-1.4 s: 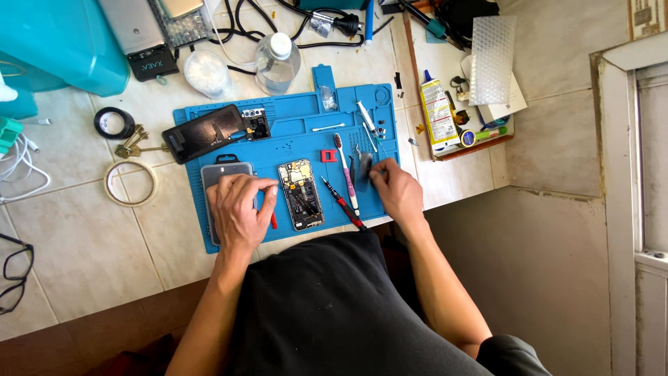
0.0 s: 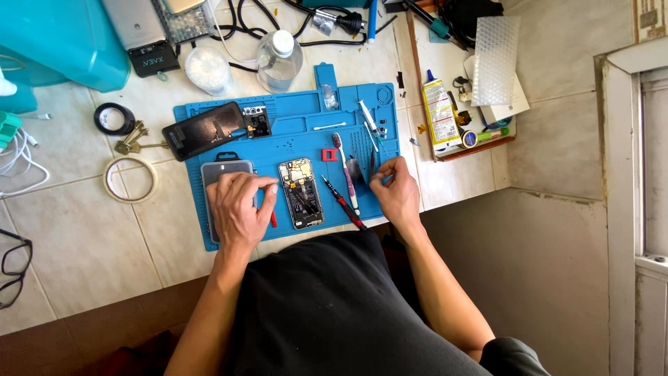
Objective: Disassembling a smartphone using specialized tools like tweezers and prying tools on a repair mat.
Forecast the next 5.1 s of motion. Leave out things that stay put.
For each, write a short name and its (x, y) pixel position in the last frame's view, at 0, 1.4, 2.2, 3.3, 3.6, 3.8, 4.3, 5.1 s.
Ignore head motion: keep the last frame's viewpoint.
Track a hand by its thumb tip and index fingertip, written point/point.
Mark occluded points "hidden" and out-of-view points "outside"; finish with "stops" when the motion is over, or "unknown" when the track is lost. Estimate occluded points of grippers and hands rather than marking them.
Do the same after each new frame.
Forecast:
white syringe: (367, 115) (421, 158) (365, 184) stops
clear plastic tool case with red tools: (229, 196) (229, 196) (229, 196) (229, 196) (229, 196) (228, 222) (226, 222) (216, 215)
left hand: (275, 185)/(274, 184) (274, 186)/(274, 183) (228, 201)/(225, 194) (209, 233)/(201, 222) (221, 237)/(207, 224) (236, 228)/(205, 215) (230, 227)/(203, 215) (255, 224)/(232, 193)
right hand: (376, 180)/(382, 174) (406, 149)/(415, 146) (386, 186)/(399, 175) (386, 201)/(386, 186) (385, 205)/(388, 189) (383, 208)/(388, 194) (341, 209)/(339, 197) (315, 210)/(321, 199)

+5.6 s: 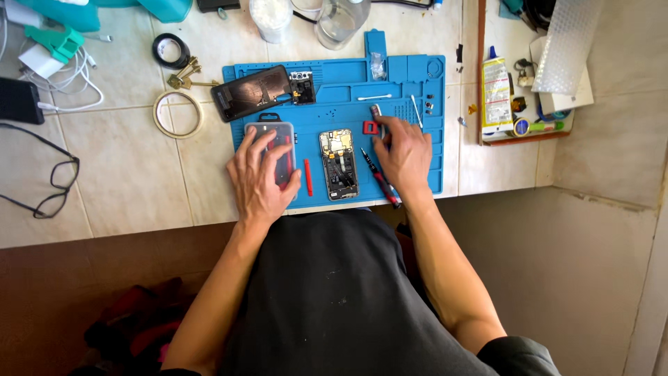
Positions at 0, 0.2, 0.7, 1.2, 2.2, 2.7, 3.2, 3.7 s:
red square magnetizer block: (371, 127) (369, 127) (361, 138) (334, 126) (314, 136) (313, 137) (310, 128) (322, 142)
left hand: (297, 171)/(289, 148) (297, 168)/(289, 148) (322, 148)/(315, 135) (341, 133)/(329, 125) (332, 147)/(319, 119) (328, 146)/(314, 120) (320, 136)/(312, 107) (332, 151)/(325, 121)
right hand: (376, 142)/(378, 121) (374, 139)/(374, 123) (368, 146)/(363, 131) (384, 118)/(391, 89) (391, 144)/(397, 125) (404, 128)/(407, 128) (404, 115)/(392, 118) (328, 137)/(325, 146)

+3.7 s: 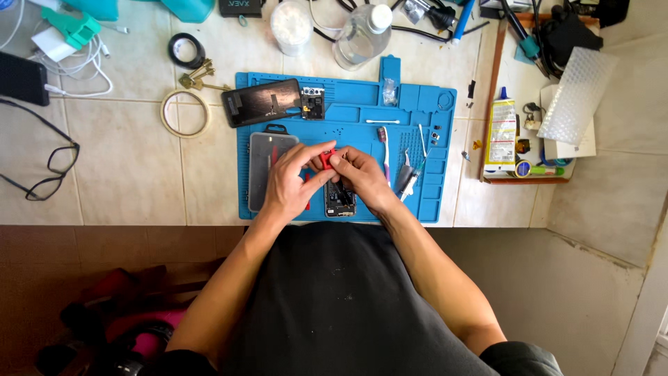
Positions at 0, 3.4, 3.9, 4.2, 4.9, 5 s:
red square magnetizer block: (327, 159) (336, 156) (337, 152) stops
right hand: (334, 157)/(329, 164) (343, 154)/(341, 160) (344, 151)/(341, 157) stops

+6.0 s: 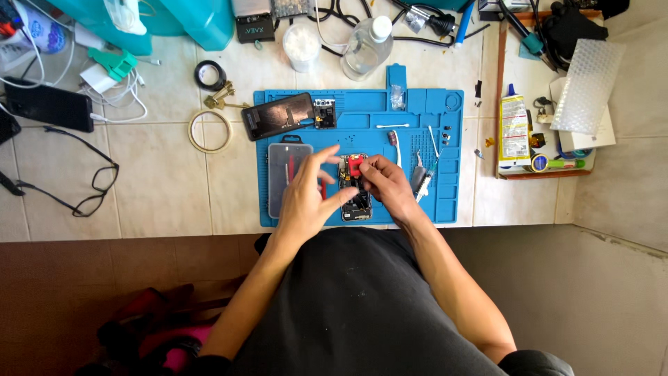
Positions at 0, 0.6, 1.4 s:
red square magnetizer block: (356, 166) (328, 156) (325, 155)
dark metal tweezers: (420, 164) (420, 164) (375, 135)
left hand: (357, 191)/(336, 149) (331, 166)/(327, 144) (328, 165)/(324, 145)
right hand: (363, 163)/(359, 171) (379, 176)/(378, 158) (373, 137)/(370, 133)

